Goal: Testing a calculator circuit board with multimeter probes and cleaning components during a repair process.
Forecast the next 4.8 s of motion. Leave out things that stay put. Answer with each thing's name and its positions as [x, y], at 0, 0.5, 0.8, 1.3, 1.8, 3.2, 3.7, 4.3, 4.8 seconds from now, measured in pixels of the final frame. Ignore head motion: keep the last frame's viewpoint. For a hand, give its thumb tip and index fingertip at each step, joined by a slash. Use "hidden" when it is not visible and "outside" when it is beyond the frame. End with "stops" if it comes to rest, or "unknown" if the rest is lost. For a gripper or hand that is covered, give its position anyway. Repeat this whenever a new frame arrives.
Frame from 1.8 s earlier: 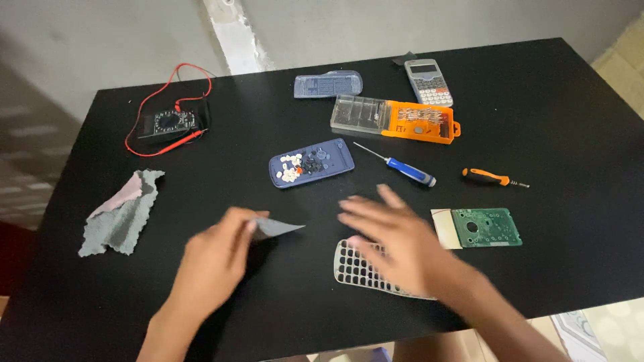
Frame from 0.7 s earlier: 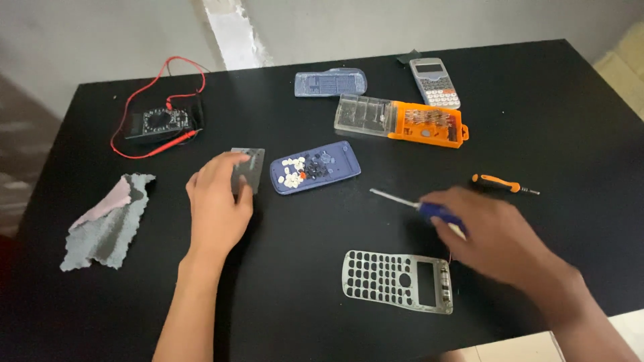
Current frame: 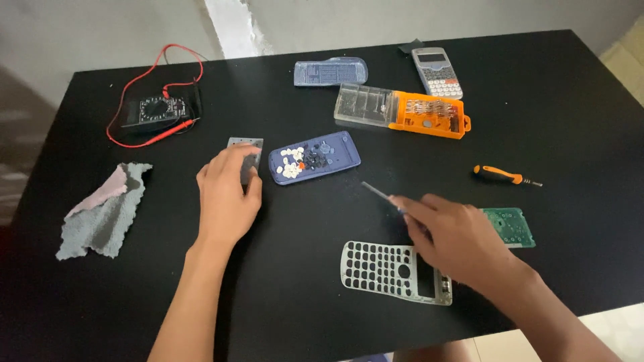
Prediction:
blue-handled screwdriver: [399, 205] [422, 160] stops
silver calculator front frame: [395, 273] [395, 273] [395, 273] [390, 266] [293, 250] [271, 241] stops
green circuit board with display: [498, 228] [498, 228] [498, 228] [499, 238] [411, 234] [389, 222] stops
orange and black screwdriver: [504, 176] [504, 176] [504, 176] [504, 176] [504, 176] [504, 176] [505, 176] [506, 176] [470, 126]
left hand: [251, 172]/[260, 152] [299, 187]/[300, 170] [398, 319]/[400, 247] [385, 294]/[382, 232] [287, 276]/[279, 221] [338, 255]/[338, 255] [344, 237]/[342, 230] [366, 169]/[368, 158] [319, 156]/[326, 149]
right hand: [407, 217]/[396, 207] [422, 166]/[421, 150] [440, 172]/[437, 146] [501, 258]/[495, 206] [423, 253]/[410, 202] [395, 246]/[392, 199] [477, 185]/[473, 182] [494, 181]/[490, 165] [462, 124]/[470, 104]

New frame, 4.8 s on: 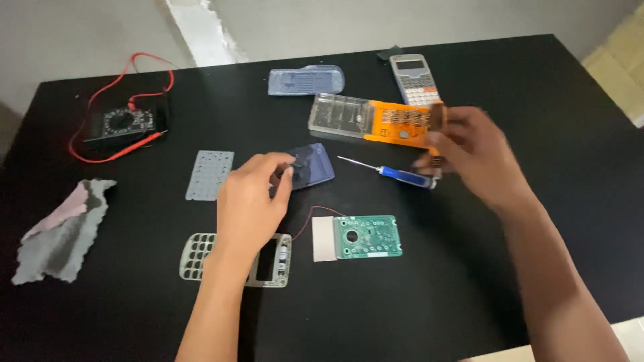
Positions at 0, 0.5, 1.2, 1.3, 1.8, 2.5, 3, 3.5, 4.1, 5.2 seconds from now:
orange and black screwdriver: [436, 141] [478, 138] [478, 144] stops
grey and pink cleaning cloth: [62, 234] [62, 234] [62, 234] [62, 234] [62, 234] [30, 180] [143, 231] [119, 240] [517, 173] hidden
black multimeter probe: [166, 113] [166, 113] [166, 113] [166, 113] [198, 113] [257, 113] [242, 188] hidden hidden hidden
left hand: [284, 171]/[292, 164] [216, 157]/[212, 142] [113, 170]/[108, 158] [102, 162]/[96, 150] [23, 173]/[8, 159] outside/[7, 122] outside outside outside outside
right hand: [430, 138]/[440, 115] [477, 149]/[488, 135] [494, 123]/[502, 110] [447, 130]/[451, 113] [165, 104]/[179, 90] [270, 141]/[273, 129] [242, 215]/[240, 189] [128, 217]/[127, 215] [471, 154]/[479, 148] [96, 176]/[130, 148]

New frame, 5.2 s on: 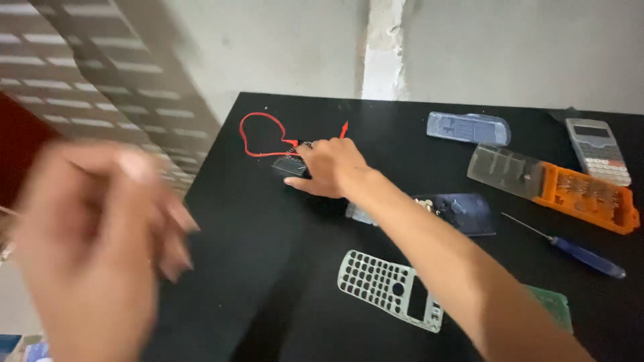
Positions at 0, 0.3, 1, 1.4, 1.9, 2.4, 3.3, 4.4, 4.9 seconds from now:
black multimeter probe: hidden hidden [306, 138] [558, 207] [580, 220] [567, 221] [567, 223] [545, 243] [551, 225]
left hand: [138, 160]/[139, 171] [230, 228]/[235, 248] [302, 208]/[315, 210] [491, 208]/[506, 211] [515, 233]/[521, 228] [510, 236]/[520, 227] [506, 238]/[520, 232] [517, 269]/[517, 228] [490, 237]/[491, 238]
right hand: [288, 180]/[310, 161] [274, 176]/[288, 154] [292, 141]/[294, 141] [595, 167]/[554, 185] [557, 212]/[564, 219] [546, 217]/[540, 211] [542, 221]/[530, 215] [498, 251]/[482, 238] [522, 227]/[502, 214]

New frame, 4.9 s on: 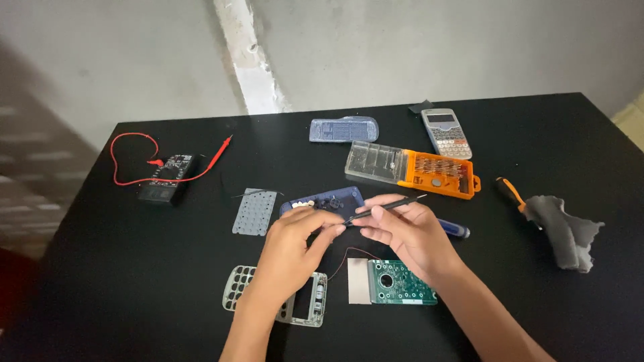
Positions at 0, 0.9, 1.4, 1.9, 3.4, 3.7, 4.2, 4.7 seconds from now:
red multimeter probe: [219, 153] [219, 153] [219, 153] [214, 159] [398, 227] stops
black multimeter probe: [383, 207] [378, 218] [304, 203] [172, 227] [362, 245] [355, 234] stops
left hand: [340, 228]/[343, 229] [329, 215]/[336, 218] [277, 192]/[273, 180] [126, 205]/[141, 189] [348, 217]/[340, 218] [340, 212]/[352, 212] [339, 213]/[356, 213] [339, 214]/[357, 218]
right hand: [374, 213]/[361, 205] [366, 222]/[359, 207] [302, 224]/[301, 189] [224, 149]/[221, 154] [400, 223]/[393, 216] [398, 223]/[391, 215] [399, 228]/[393, 218] [398, 230]/[392, 218]

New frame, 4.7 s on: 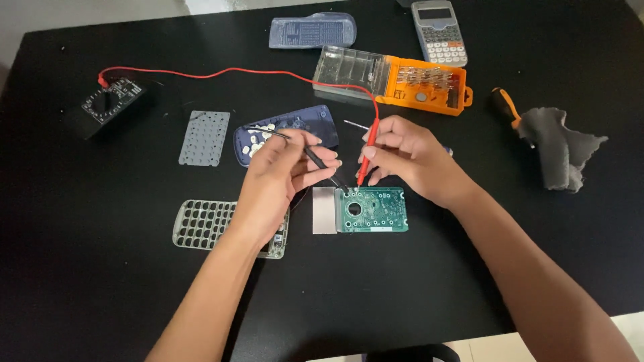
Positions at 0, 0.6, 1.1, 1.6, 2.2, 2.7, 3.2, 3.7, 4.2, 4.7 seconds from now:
left hand: [295, 137]/[320, 141] [291, 135]/[317, 153] [283, 132]/[308, 150] stops

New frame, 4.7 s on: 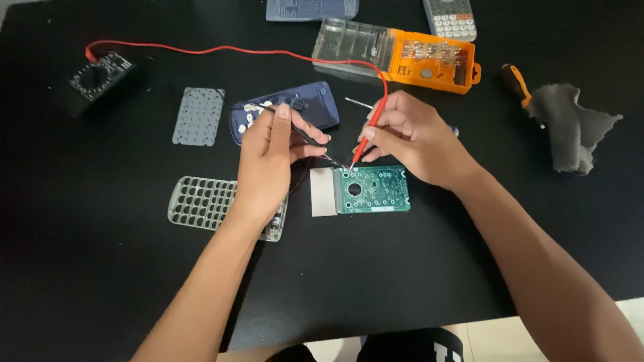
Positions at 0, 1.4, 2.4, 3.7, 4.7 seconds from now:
black multimeter probe: [311, 141] [310, 140] [310, 139] [305, 135] [298, 130]

